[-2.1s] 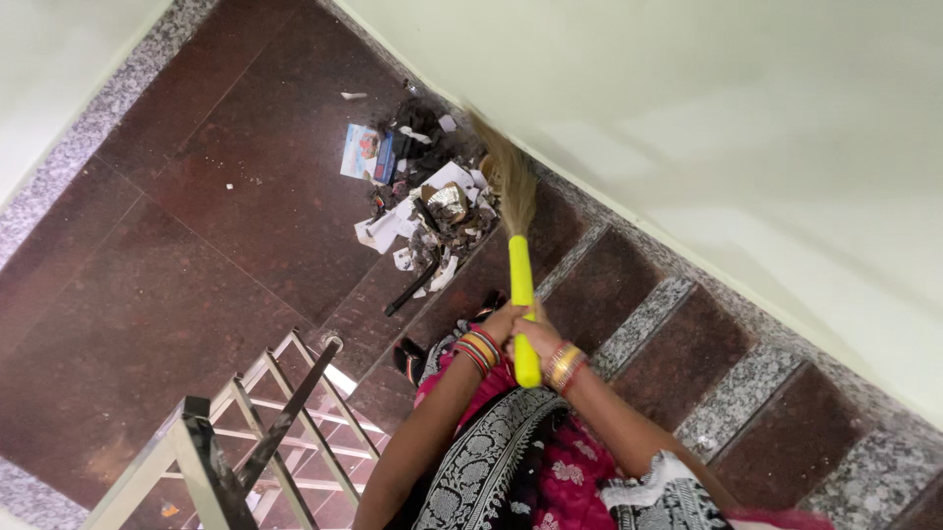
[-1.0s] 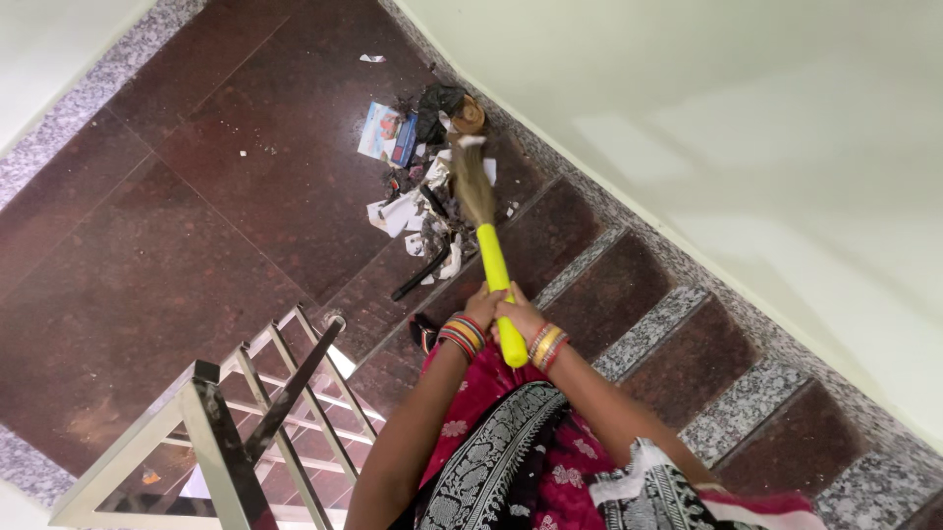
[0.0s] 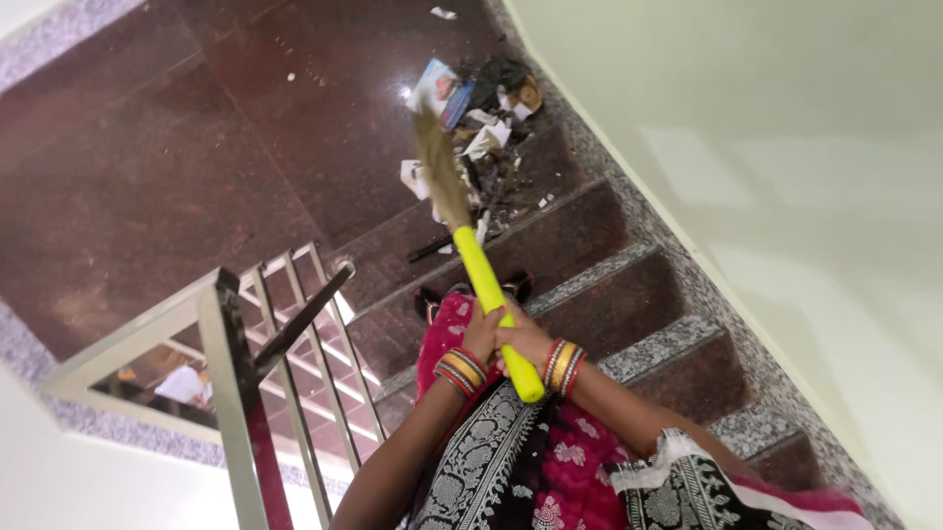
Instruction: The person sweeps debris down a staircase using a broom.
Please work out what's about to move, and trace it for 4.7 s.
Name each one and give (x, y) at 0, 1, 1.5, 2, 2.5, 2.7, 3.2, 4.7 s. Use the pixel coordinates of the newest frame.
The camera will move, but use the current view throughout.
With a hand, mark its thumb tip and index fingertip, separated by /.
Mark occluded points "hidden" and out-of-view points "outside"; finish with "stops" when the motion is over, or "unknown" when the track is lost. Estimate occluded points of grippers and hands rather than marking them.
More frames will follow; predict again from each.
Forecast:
grass broom with yellow handle: (467, 244) (374, 321) (435, 282) (405, 300) (376, 242) (383, 212) (440, 121) (322, 150)
pile of paper scraps and debris: (474, 155) (406, 189) (412, 189) (487, 140) stops
curved black tube: (448, 238) (448, 238) (488, 213) (467, 151) stops
crumpled clear plastic wrapper: hidden (429, 257) (447, 242) (479, 211) stops
left hand: (501, 310)/(498, 298) (418, 341)/(426, 347) (457, 299)/(469, 308) (434, 313)/(446, 325) (390, 282)/(400, 303) (390, 240)/(403, 257) (452, 138)/(449, 168) (291, 148)/(281, 156)
right hand: (496, 338)/(494, 300) (412, 371)/(404, 359) (445, 329)/(442, 328) (424, 338)/(421, 339) (391, 299)/(384, 309) (390, 260)/(381, 274) (450, 155)/(439, 154) (230, 109)/(271, 131)

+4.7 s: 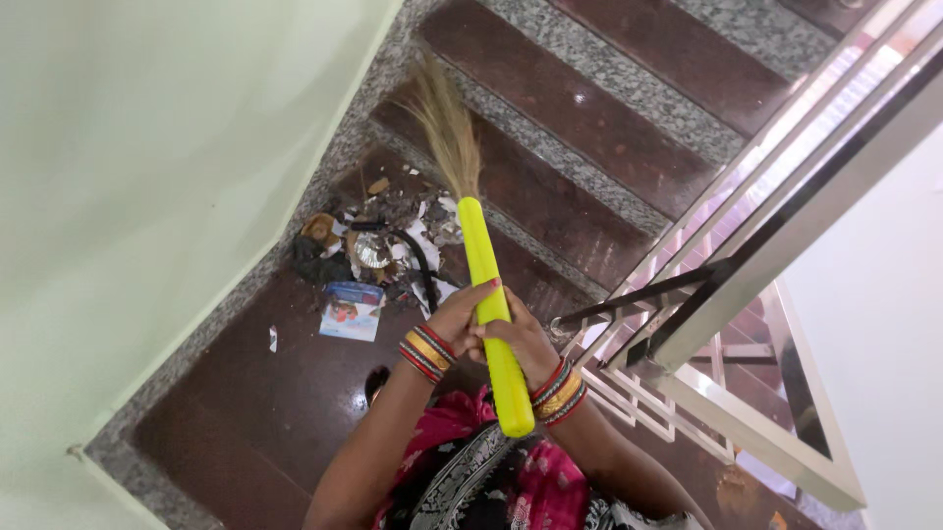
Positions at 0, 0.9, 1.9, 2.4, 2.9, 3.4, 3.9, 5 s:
grass broom with yellow handle: (476, 236) (460, 249) (472, 243) (503, 259) (518, 261) (527, 265) (501, 261) (453, 265)
left hand: (487, 283)/(498, 298) (457, 279)/(453, 297) (469, 298)/(460, 315) (495, 292)/(489, 308) (504, 293)/(507, 302) (525, 300)/(518, 311) (470, 281)/(455, 310) (429, 318)/(425, 343)
right hand: (480, 325)/(481, 295) (421, 293)/(441, 279) (432, 315)/(458, 289) (467, 295)/(489, 286) (492, 281)/(499, 289) (494, 311)/(507, 296) (468, 279)/(464, 286) (413, 301)/(438, 292)

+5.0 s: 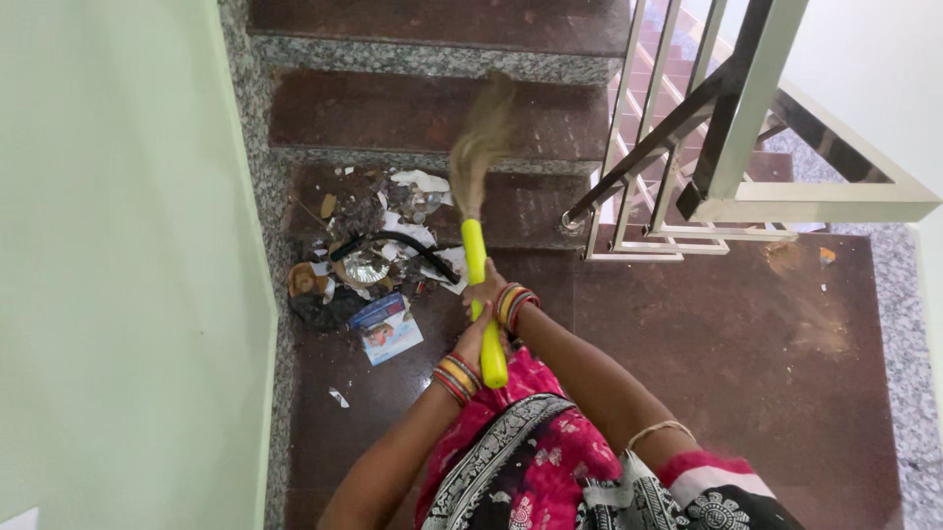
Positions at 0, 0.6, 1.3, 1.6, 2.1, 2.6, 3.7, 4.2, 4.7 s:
grass broom with yellow handle: (473, 234) (489, 222) (494, 217) (531, 145) (541, 107) (538, 104) (543, 26) (447, 51) (432, 63)
left hand: (490, 295)/(502, 318) (511, 283)/(523, 300) (512, 278)/(536, 307) (565, 246)/(585, 284) (566, 194)/(586, 226) (548, 179)/(568, 207) (517, 147)/(531, 189) (464, 133)/(500, 160) (446, 140)/(484, 165)
right hand: (460, 290)/(473, 266) (484, 282)/(501, 243) (492, 282)/(500, 254) (539, 234)/(555, 185) (546, 183)/(557, 144) (541, 143)/(521, 177) (509, 124)/(552, 83) (458, 138)/(477, 91) (447, 148)/(462, 100)

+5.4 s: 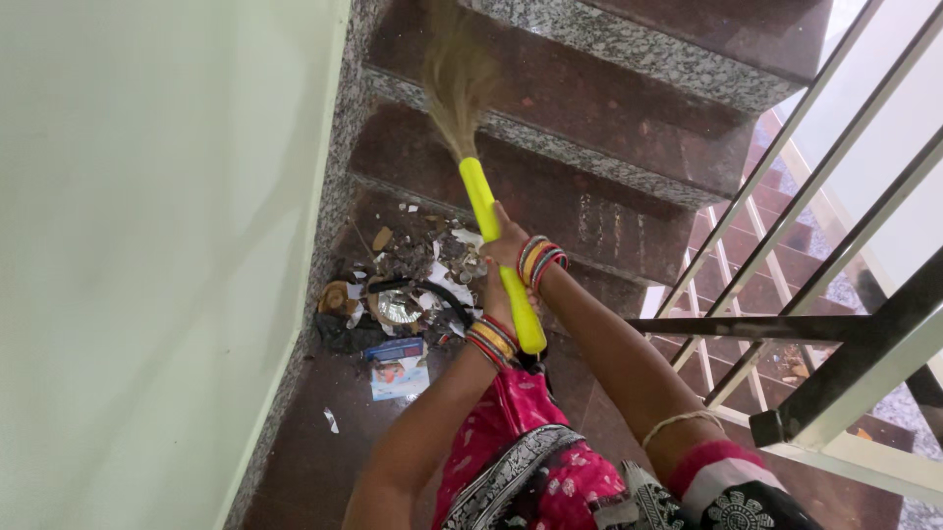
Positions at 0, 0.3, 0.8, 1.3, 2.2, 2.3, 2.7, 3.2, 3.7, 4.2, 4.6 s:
grass broom with yellow handle: (473, 175) (487, 222) (447, 240) (543, 241) (573, 291) (602, 302) (602, 343) (619, 395) (628, 428) (631, 481) (536, 474)
left hand: (484, 255)/(524, 283) (522, 327)/(572, 352) (472, 341)/(527, 360) (530, 334)/(564, 371) (555, 399)/(594, 435) (572, 404)/(606, 443) (571, 449)/(603, 484) (589, 468)/(605, 512) (601, 500)/outside outside outside
right hand: (484, 250)/(500, 200) (511, 320)/(518, 253) (477, 330)/(487, 271) (532, 323)/(564, 277) (556, 391)/(586, 338) (574, 399)/(609, 349) (572, 435)/(613, 388) (586, 459)/(620, 426) (595, 470)/(601, 449) outside/(616, 514) outside/(535, 509)

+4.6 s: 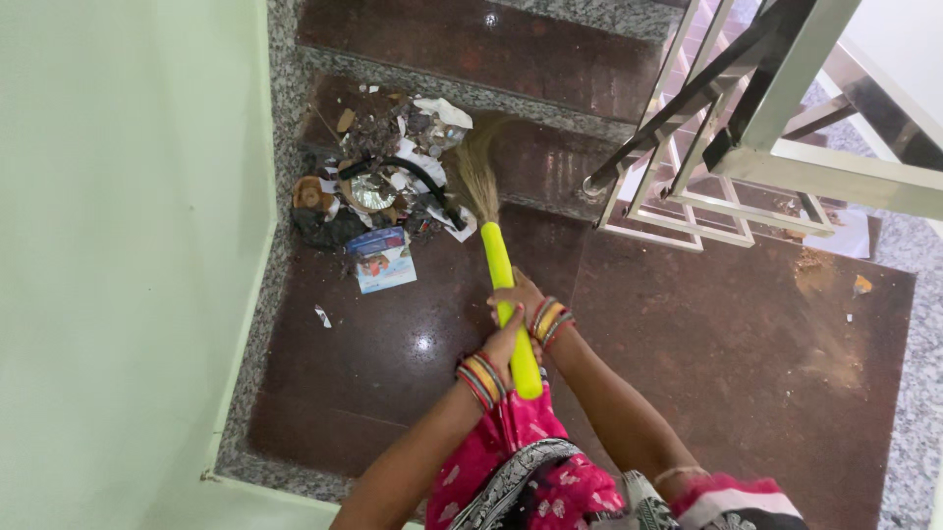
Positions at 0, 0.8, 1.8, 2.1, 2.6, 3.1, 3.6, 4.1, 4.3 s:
grass broom with yellow handle: (494, 243) (447, 256) (527, 202) (516, 193) (522, 186) (487, 187) (479, 166) (451, 129) (426, 140)
pile of paper scraps and debris: (379, 183) (359, 184) (375, 184) (381, 186) (371, 182) (370, 189) (356, 178) (356, 178) (346, 166)
curved black tube: (411, 168) (381, 168) (429, 203) stops
crumpled clear plastic wrapper: (439, 122) (393, 114) (381, 101) (417, 92) (349, 107) (350, 113) (314, 134) stops
left hand: (518, 304)/(530, 332) (474, 323)/(517, 342) (594, 269)/(656, 272) (543, 234)/(583, 233) (587, 253)/(642, 250) (542, 237)/(590, 226) (509, 208)/(552, 204) (479, 180)/(524, 176) (462, 187)/(502, 180)
right hand: (490, 297)/(498, 281) (467, 316)/(474, 272) (586, 263)/(570, 216) (537, 238)/(535, 204) (578, 242)/(561, 195) (539, 233)/(521, 186) (511, 210)/(503, 175) (477, 182)/(477, 141) (464, 184)/(459, 149)

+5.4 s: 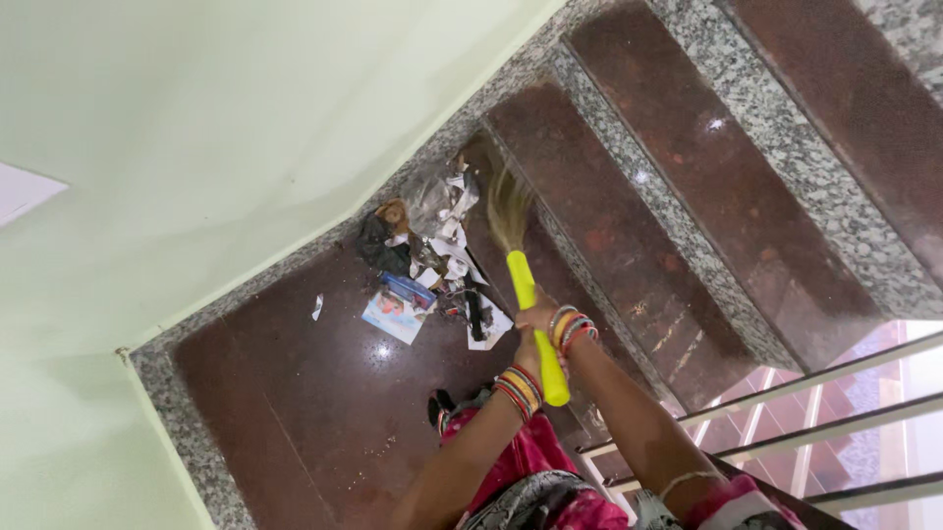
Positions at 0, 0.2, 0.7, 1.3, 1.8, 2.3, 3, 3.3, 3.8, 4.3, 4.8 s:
grass broom with yellow handle: (519, 266) (497, 286) (520, 344) (489, 355) (479, 287) (516, 288) (529, 318) (501, 286) (526, 245) (459, 284) (427, 297)
pile of paper scraps and debris: (430, 256) (433, 256) (420, 291) (414, 291) (417, 269) (417, 269) (417, 269) (417, 269) (417, 269) (401, 261) (382, 266)
crumpled clear plastic wrapper: (429, 196) (429, 196) (389, 238) (383, 234) (383, 234) (383, 234) hidden hidden hidden hidden hidden
left hand: (520, 320)/(557, 344) (500, 347)/(535, 366) (548, 428)/(604, 448) (509, 439)/(547, 466) (493, 339)/(521, 356) (535, 360)/(571, 370) (496, 429)/(510, 468) (467, 360)/(472, 386) (493, 334)/(526, 366) (452, 373)/(501, 408) (413, 355)/(447, 381)
right hand: (517, 320)/(531, 287) (501, 345)/(512, 309) (542, 419)/(550, 360) (503, 429)/(509, 381) (486, 335)/(494, 300) (519, 350)/(520, 315) (488, 398)/(523, 359) (463, 330)/(489, 314) (493, 318)/(537, 289) (462, 369)/(491, 322) (412, 355)/(432, 335)

